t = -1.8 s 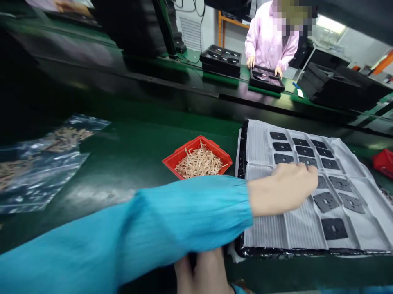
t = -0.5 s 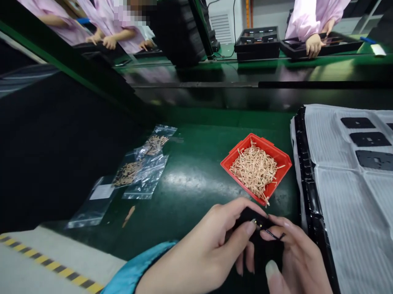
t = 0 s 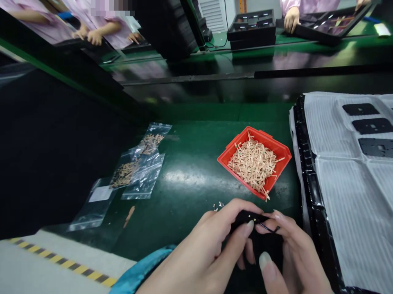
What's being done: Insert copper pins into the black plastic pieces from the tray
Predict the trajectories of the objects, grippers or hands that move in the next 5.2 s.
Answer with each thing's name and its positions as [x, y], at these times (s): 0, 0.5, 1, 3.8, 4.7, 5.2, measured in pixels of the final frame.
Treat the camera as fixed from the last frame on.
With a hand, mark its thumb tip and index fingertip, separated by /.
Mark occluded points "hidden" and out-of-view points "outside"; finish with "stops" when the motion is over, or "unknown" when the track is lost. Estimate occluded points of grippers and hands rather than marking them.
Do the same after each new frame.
black plastic plate: [251, 218] [255, 219] [260, 224] [245, 265] [248, 102] [243, 106]
left hand: [251, 221]/[264, 215] [249, 218]/[261, 226] [247, 213]/[257, 223] [236, 244]/[247, 241] [258, 98]/[254, 90] [219, 204]/[222, 205]

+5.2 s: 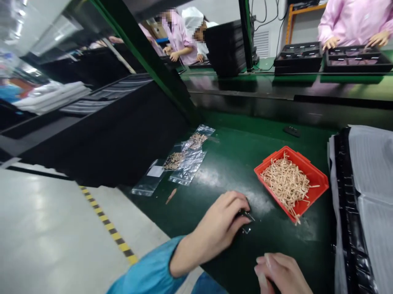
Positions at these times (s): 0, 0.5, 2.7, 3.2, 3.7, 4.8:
black plastic plate: outside outside outside outside hidden [269, 226]
copper pin: [247, 216] [249, 221] [261, 232] [326, 262] outside [287, 229]
left hand: [245, 213]/[247, 213] [253, 214]/[247, 228] [254, 231]/[261, 221] [314, 190]/[312, 196] outside [278, 231]/[288, 224]

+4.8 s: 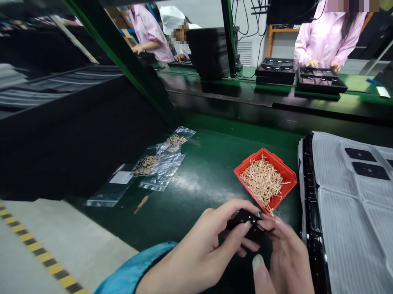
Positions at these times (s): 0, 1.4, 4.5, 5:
black plastic plate: [246, 220] [245, 233] [251, 257] [242, 252]
left hand: [252, 222]/[261, 216] [243, 231]/[259, 224] unknown
right hand: [262, 250]/[279, 222] [259, 262]/[271, 231] [261, 250]/[254, 256] [258, 264]/[247, 257]

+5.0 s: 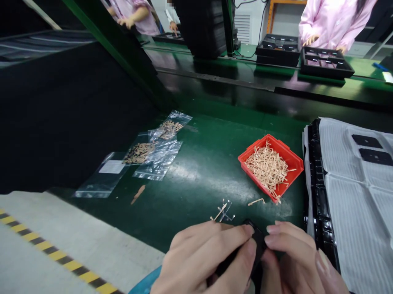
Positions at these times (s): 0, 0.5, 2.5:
black plastic plate: [254, 239] [253, 238] [187, 187]
right hand: [274, 252]/[260, 244] [268, 245]/[258, 244] [263, 236]/[259, 217]

